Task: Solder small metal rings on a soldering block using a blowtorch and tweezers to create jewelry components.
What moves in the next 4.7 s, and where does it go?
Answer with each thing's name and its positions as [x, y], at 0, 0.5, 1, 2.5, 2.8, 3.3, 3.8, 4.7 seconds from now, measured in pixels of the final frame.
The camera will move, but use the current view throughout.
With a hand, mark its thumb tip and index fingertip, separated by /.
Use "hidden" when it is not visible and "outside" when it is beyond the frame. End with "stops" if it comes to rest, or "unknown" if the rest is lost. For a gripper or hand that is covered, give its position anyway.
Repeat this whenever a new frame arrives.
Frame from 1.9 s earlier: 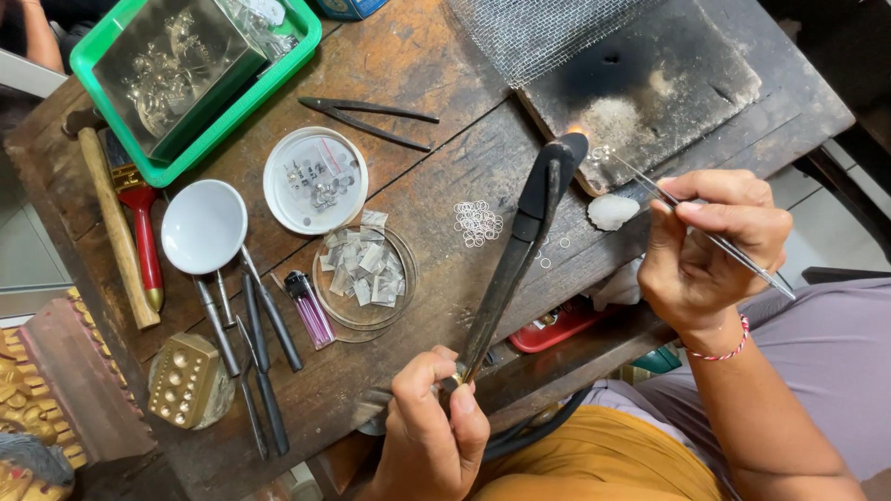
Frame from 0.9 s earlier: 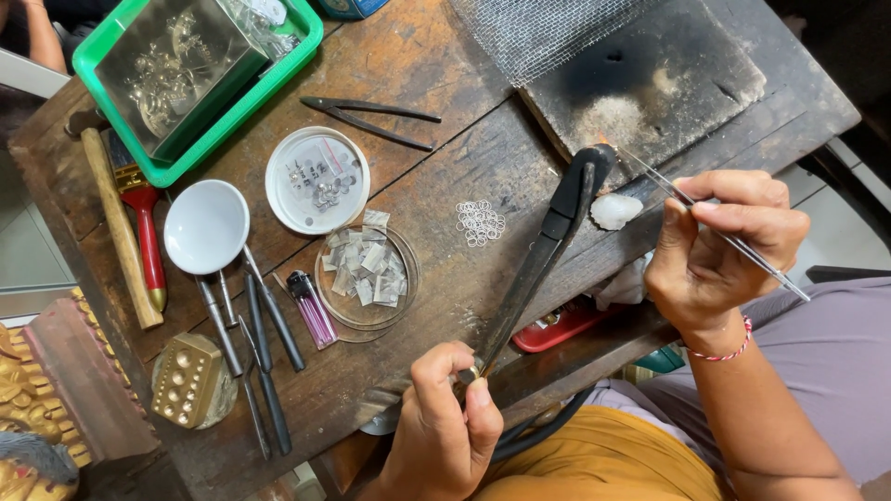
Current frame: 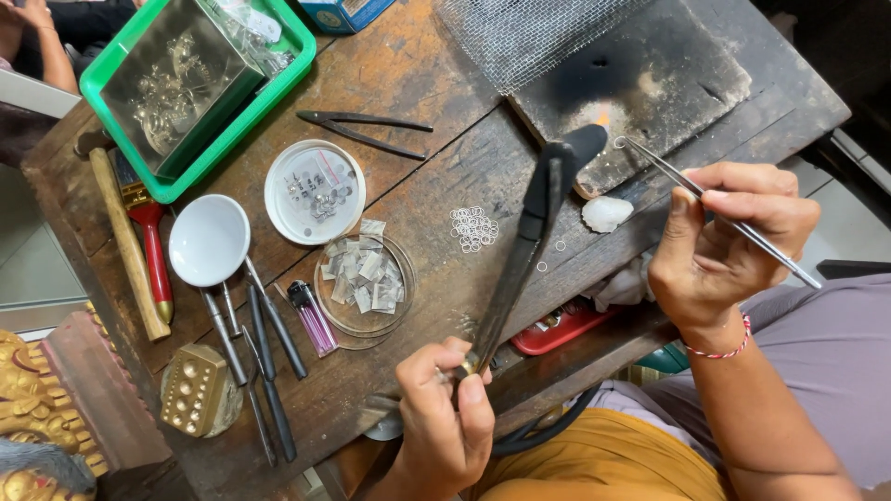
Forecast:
small silver ring: [620, 142] [625, 141] [583, 170] hidden hidden hidden hidden hidden
small silver ring: hidden hidden hidden [620, 171] [624, 143] [626, 142] [625, 143] [636, 141]
left hand: [472, 386]/[456, 357] [484, 376]/[472, 345] [451, 388]/[431, 364] [462, 378]/[445, 347] [473, 368]/[459, 339] [483, 367]/[469, 338] [482, 369]/[468, 341] [471, 380]/[456, 353]
right hand: [687, 186]/[720, 200] [689, 186]/[719, 203] [648, 214]/[684, 229] [712, 189]/[750, 207] [711, 166]/[747, 174] [707, 170]/[747, 182] [692, 180]/[730, 194] [722, 172]/[761, 184]

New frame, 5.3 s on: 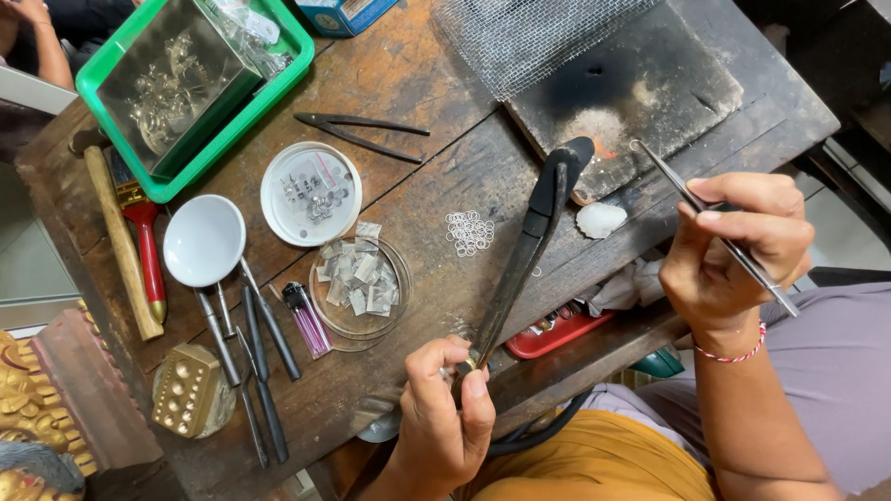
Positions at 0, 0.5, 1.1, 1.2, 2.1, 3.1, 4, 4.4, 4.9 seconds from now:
small silver ring: [635, 143] [628, 147] [631, 150] [631, 152] [614, 204] [608, 164] [599, 160] [607, 154] [597, 156]
left hand: [474, 384]/[462, 353] [474, 386]/[462, 355] [480, 387]/[467, 356] [481, 386]/[471, 355] [465, 385]/[449, 359] [451, 405]/[438, 375] [469, 403]/[463, 374] [469, 405]/[461, 374] [470, 398]/[460, 366]
right hand: [689, 199]/[707, 224] [682, 198]/[695, 222] [718, 179]/[761, 191] [718, 179]/[757, 190] [672, 252]/[689, 268] [692, 193]/[734, 200] [655, 206]/[677, 225] [654, 210]/[674, 225] [650, 212]/[667, 229]

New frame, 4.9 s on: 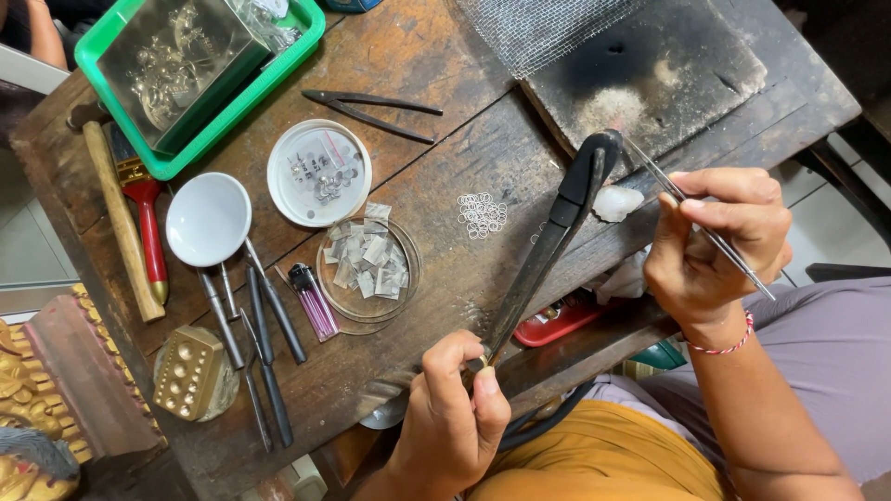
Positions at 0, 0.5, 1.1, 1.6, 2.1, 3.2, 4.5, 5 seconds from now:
small silver ring: [618, 134] [624, 131] [640, 124] [639, 123] hidden hidden hidden hidden
left hand: [484, 379]/[474, 347] [482, 382]/[473, 354] [490, 350]/[480, 320] [478, 361]/[462, 333] [459, 369]/[441, 346] [464, 374]/[445, 350] [473, 367]/[456, 340] [474, 359]/[461, 332]
right hand: [671, 192]/[689, 208] [671, 195]/[696, 210] [699, 170]/[732, 187] [702, 170]/[732, 188] [673, 198]/[712, 214] [601, 247]/[631, 255] [604, 257]/[632, 263] [752, 145]/[813, 163]

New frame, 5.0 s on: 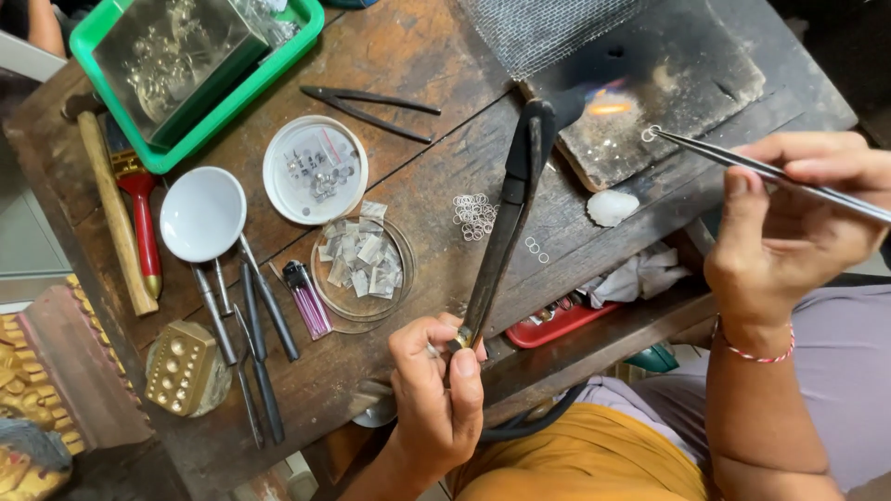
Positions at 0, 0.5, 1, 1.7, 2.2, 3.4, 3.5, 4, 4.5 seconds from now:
small silver ring: [647, 135] [637, 124] [637, 124] [637, 126] [641, 189] [626, 149] hidden hidden hidden
left hand: [464, 361]/[451, 335] [476, 358]/[463, 332] [474, 354]/[459, 326] [487, 360]/[480, 330] [466, 372]/[449, 346] [475, 384]/[465, 351] [477, 388]/[469, 357] [479, 392]/[473, 362] [480, 397]/[470, 363]
right hand: [743, 156]/[802, 175] [778, 152]/[837, 175] [728, 162]/[773, 177] [714, 161]/[752, 178] [705, 241]/[751, 264] [689, 204]/[734, 227] [673, 207]/[710, 225] [659, 209]/[689, 226] [655, 208]/[688, 229]

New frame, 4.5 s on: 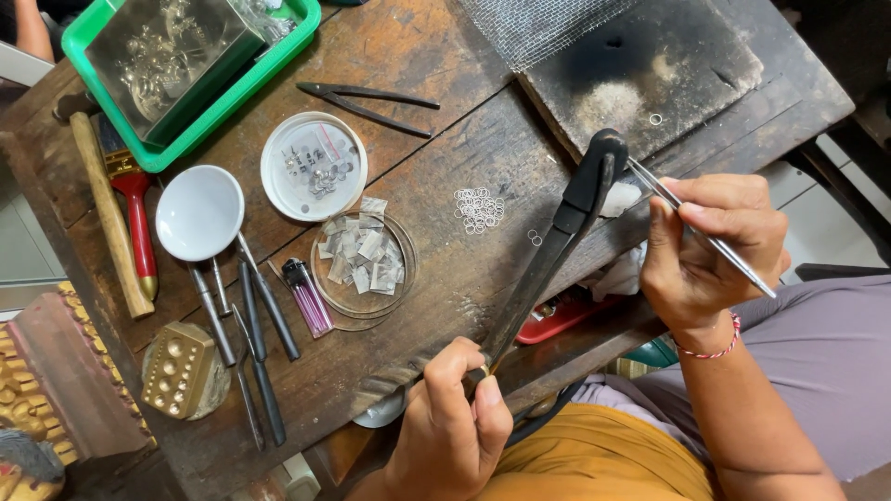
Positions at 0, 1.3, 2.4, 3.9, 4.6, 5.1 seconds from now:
small silver ring: hidden [608, 137] hidden [641, 131] [573, 205] [572, 205]
left hand: [486, 388]/[475, 355] [439, 398]/[417, 380] [487, 382]/[476, 351] [463, 377]/[443, 346] [466, 369]/[448, 341] [468, 368]/[449, 337]
right hand: [659, 195]/[694, 214] [666, 191]/[696, 210] [656, 202]/[685, 221] [728, 173]/[774, 188] [638, 228]/[675, 239] [610, 247]/[655, 252]

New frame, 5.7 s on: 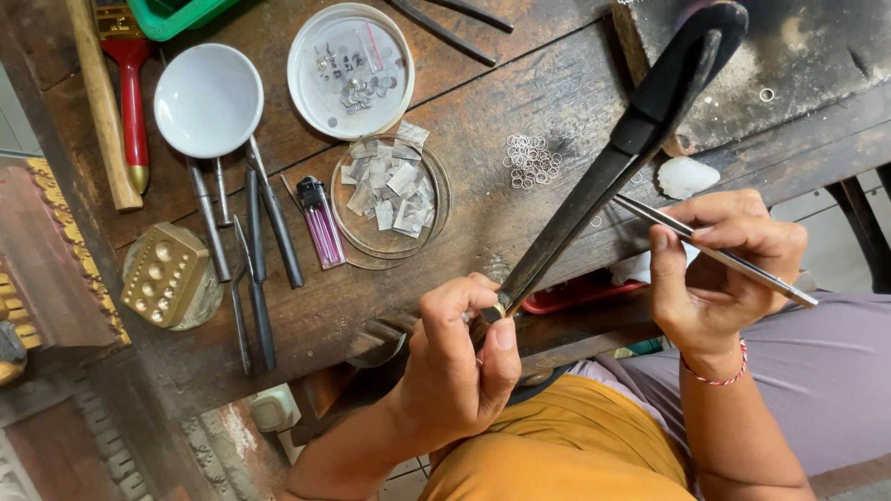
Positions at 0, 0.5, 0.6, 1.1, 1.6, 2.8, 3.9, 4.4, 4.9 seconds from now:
small silver ring: hidden hidden hidden [739, 76] [743, 75] [743, 75] [750, 86] stops
left hand: [500, 334]/[483, 297] [500, 333]/[486, 299] [500, 337]/[485, 297] [499, 330]/[483, 294] [498, 325]/[481, 291] [501, 326]/[487, 294] [516, 336]/[503, 297] [516, 336]/[505, 299] [521, 338]/[514, 299]
right hand: [665, 218]/[712, 239] [666, 218]/[713, 236] [664, 219]/[711, 240] [846, 120]/outside [839, 141]/outside [845, 130]/outside [837, 139]/[890, 165] [831, 138]/[888, 163] [827, 143]/[881, 175]

